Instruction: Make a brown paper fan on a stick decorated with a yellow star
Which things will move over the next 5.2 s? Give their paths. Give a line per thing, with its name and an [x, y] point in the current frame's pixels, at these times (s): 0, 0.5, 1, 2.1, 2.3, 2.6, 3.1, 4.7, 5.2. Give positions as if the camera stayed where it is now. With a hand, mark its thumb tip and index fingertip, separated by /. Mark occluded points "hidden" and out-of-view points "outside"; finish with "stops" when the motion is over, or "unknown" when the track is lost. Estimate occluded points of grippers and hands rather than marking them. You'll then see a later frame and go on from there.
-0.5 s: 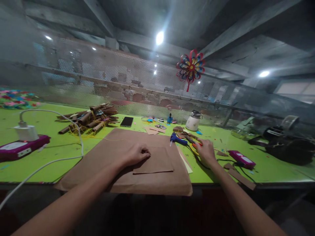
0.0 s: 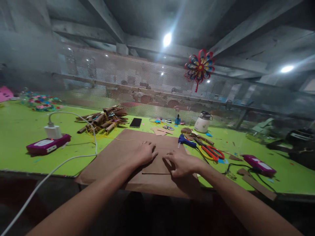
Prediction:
small brown paper piece: [158, 162] [157, 162] [160, 153] [239, 204] [231, 195] [228, 181] [169, 162] hidden hidden
large brown paper sheet: [140, 161] [140, 161] [140, 161] [139, 155] [139, 155] [139, 156] [139, 150] hidden [142, 154]
pale yellow paper sheet: [192, 168] [192, 168] [192, 168] [192, 168] [192, 168] [192, 168] [192, 168] [176, 166] [185, 163]
left hand: [157, 153]/[156, 146] [156, 154]/[153, 150] [159, 143]/[158, 143] [161, 160]/[163, 164] [162, 150]/[163, 154] [163, 147]/[163, 152] [165, 144]/[165, 148] unknown
right hand: [172, 175]/[165, 164] [171, 171]/[163, 158] [171, 172]/[163, 153] [248, 211]/[237, 200] [241, 204]/[233, 195] [233, 187]/[231, 189] [168, 166]/[165, 162] [189, 169]/[181, 167] [189, 159]/[181, 159]

